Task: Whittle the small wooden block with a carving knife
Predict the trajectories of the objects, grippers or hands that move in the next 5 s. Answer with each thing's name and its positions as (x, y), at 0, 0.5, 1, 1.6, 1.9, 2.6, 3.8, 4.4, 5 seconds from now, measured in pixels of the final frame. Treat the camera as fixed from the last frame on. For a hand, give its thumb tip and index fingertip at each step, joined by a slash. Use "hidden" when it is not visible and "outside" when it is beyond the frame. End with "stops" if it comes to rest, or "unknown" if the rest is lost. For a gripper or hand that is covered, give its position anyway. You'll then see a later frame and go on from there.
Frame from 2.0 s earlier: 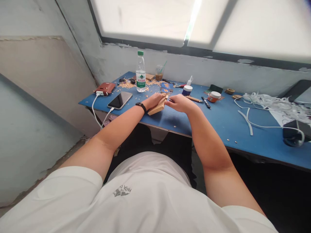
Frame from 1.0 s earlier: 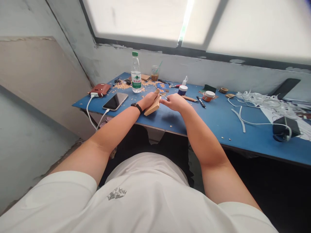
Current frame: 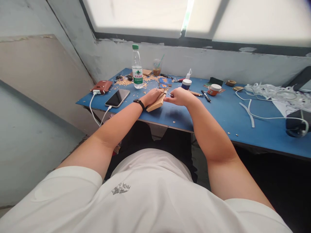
left hand: (163, 90)/(162, 98) (165, 85)/(160, 97) (164, 90)/(160, 99) (167, 83)/(160, 97) (165, 88)/(161, 98) (165, 86)/(161, 97) (165, 88)/(162, 99) (165, 90)/(161, 100) (167, 86)/(160, 97)

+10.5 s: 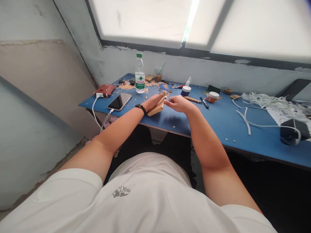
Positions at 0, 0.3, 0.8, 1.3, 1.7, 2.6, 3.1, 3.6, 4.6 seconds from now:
left hand: (168, 90)/(162, 103) (166, 93)/(164, 103) (165, 95)/(162, 103) (169, 88)/(163, 103) (168, 98)/(165, 105) (168, 95)/(164, 105) (167, 94)/(163, 104) (169, 93)/(163, 103) (166, 88)/(162, 100)

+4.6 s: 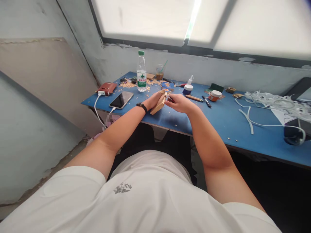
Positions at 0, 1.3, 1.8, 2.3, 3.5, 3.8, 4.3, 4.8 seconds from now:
carving knife: (169, 98) (168, 95) (169, 97) (168, 99) (162, 96) stops
right hand: (162, 102)/(169, 104) (161, 101)/(171, 104) (161, 101)/(170, 104) (160, 103)/(164, 105) (155, 103)/(164, 105) (154, 103)/(166, 105) (154, 104)/(166, 106) (155, 102)/(166, 106)

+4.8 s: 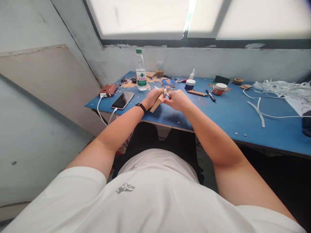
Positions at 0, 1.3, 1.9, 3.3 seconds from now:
left hand: (166, 88)/(162, 97) (169, 84)/(163, 97) (168, 83)/(164, 96) (173, 84)/(168, 96)
right hand: (156, 100)/(168, 103) (159, 102)/(170, 103) (160, 101)/(172, 102) (162, 104)/(170, 102)

